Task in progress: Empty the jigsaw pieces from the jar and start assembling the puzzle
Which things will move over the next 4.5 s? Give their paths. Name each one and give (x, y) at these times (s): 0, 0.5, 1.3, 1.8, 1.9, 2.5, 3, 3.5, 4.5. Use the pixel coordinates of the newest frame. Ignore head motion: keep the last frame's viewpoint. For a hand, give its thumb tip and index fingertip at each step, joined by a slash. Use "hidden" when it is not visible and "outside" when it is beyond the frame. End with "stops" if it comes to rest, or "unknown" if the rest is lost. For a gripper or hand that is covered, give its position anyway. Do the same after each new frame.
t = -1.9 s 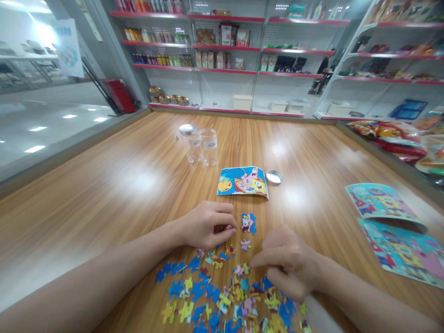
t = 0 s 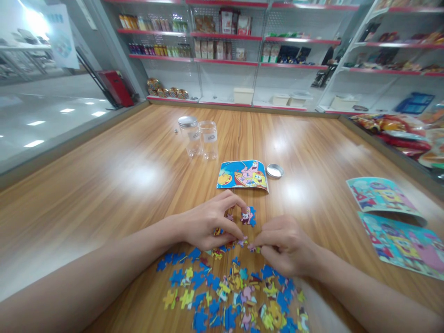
left hand: (235, 240)/(245, 242) (231, 277)/(259, 222) (228, 290)/(263, 229) stops
right hand: (264, 244)/(252, 251) (266, 265)/(249, 270) (272, 288)/(256, 300) (273, 290)/(254, 302) (272, 290)/(251, 303) (273, 296)/(251, 309) (273, 252)/(258, 263) (270, 230)/(262, 230) (287, 279)/(294, 257)

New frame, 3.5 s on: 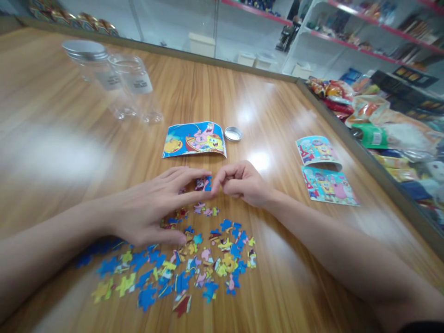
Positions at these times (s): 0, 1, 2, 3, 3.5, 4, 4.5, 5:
left hand: (183, 242)/(214, 197) (185, 239)/(213, 197) (186, 238)/(213, 194) (193, 222)/(211, 191) (192, 221)/(211, 192) (192, 220)/(211, 192) (192, 220)/(211, 192) (177, 173)/(191, 167)
right hand: (223, 192)/(214, 193) (240, 232)/(246, 212) (227, 247)/(241, 222) (233, 227)/(242, 212) (237, 240)/(243, 224) (233, 257)/(239, 232) (225, 274)/(237, 238) (213, 216)/(236, 210)

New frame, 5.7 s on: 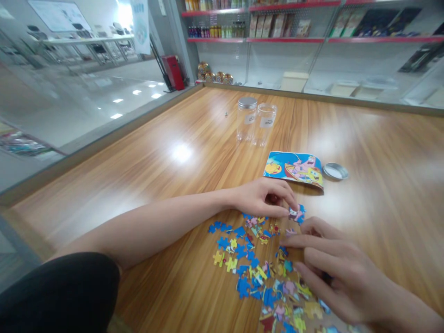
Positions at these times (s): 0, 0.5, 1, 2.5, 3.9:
left hand: (292, 217)/(298, 215) (289, 208)/(299, 207) stops
right hand: (305, 264)/(317, 280) (296, 271)/(311, 284) (276, 279)/(260, 240) (281, 289)/(263, 271) (296, 281)/(287, 287)

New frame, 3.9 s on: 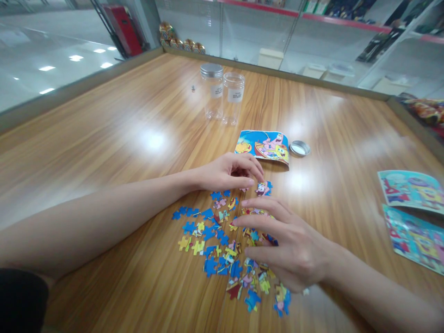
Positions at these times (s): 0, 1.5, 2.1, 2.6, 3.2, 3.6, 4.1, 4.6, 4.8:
left hand: (256, 186)/(264, 186) (257, 188)/(265, 187) (256, 187)/(265, 187) (256, 187)/(265, 186) (256, 187)/(265, 186) (257, 188)/(262, 188) (252, 173)/(254, 177) (251, 189)/(253, 192) (247, 222)/(251, 209)
right hand: (261, 250)/(254, 256) (261, 246)/(272, 259) (270, 215)/(285, 233) (282, 201)/(266, 201) (291, 202)/(276, 212) (298, 206)/(291, 211) (307, 200)/(303, 199) (294, 199)/(284, 203) (292, 199)/(281, 204)

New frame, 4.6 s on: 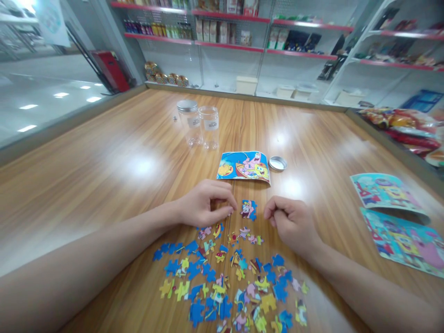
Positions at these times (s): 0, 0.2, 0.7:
left hand: (234, 212)/(237, 215) (234, 250)/(237, 234) (237, 246)/(234, 237)

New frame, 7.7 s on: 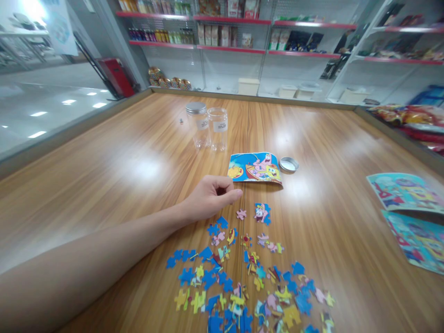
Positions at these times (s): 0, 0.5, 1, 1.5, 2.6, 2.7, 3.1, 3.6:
left hand: (241, 193)/(224, 203) (243, 197)/(225, 206) (246, 193)/(230, 204) (248, 208)/(232, 216) (244, 227)/(231, 236) stops

